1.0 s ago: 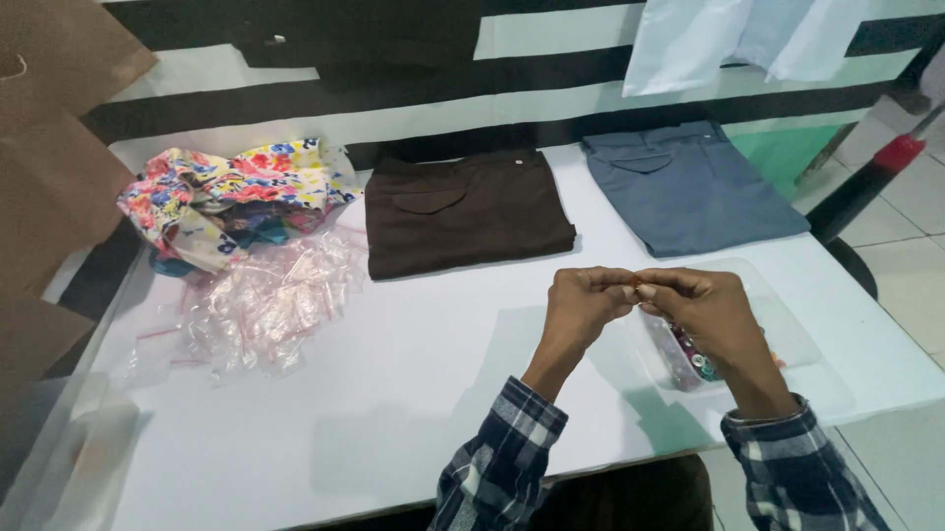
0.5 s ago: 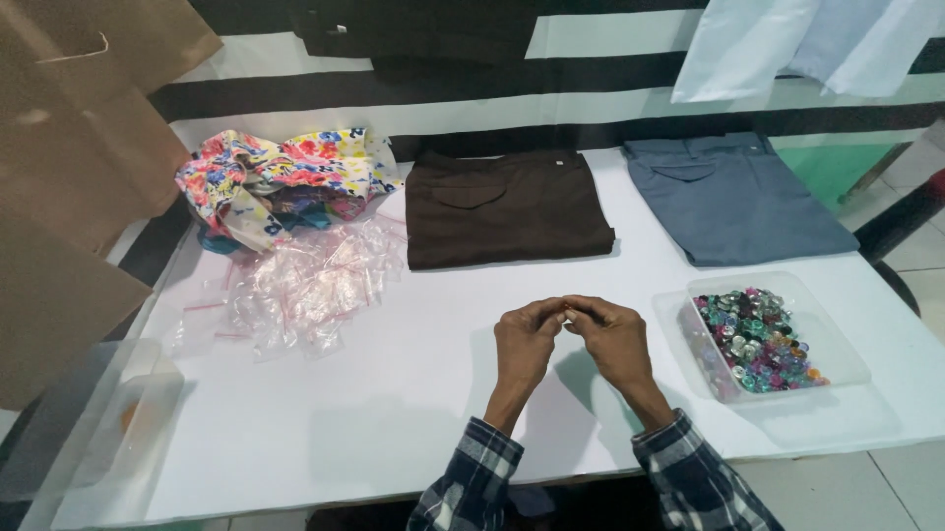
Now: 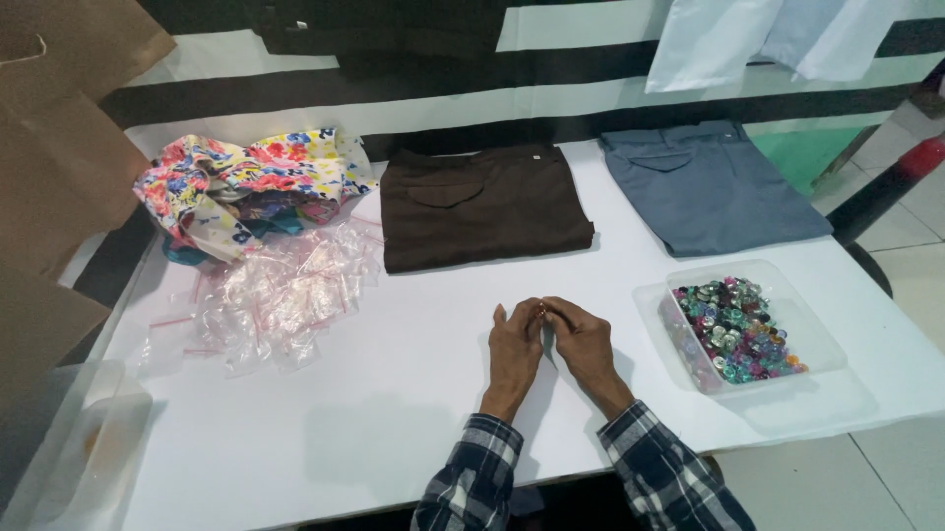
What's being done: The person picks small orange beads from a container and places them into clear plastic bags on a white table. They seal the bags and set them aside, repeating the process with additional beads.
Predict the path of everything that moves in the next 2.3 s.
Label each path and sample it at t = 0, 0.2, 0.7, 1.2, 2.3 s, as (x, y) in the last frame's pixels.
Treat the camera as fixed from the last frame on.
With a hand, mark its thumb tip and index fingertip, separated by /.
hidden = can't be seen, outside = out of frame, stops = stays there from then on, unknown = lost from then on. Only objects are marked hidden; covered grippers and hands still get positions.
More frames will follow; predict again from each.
right hand: (548, 314)/(543, 298) (548, 318)/(545, 301) (551, 323)/(547, 299) (568, 326)/(554, 293) (559, 327)/(555, 297)

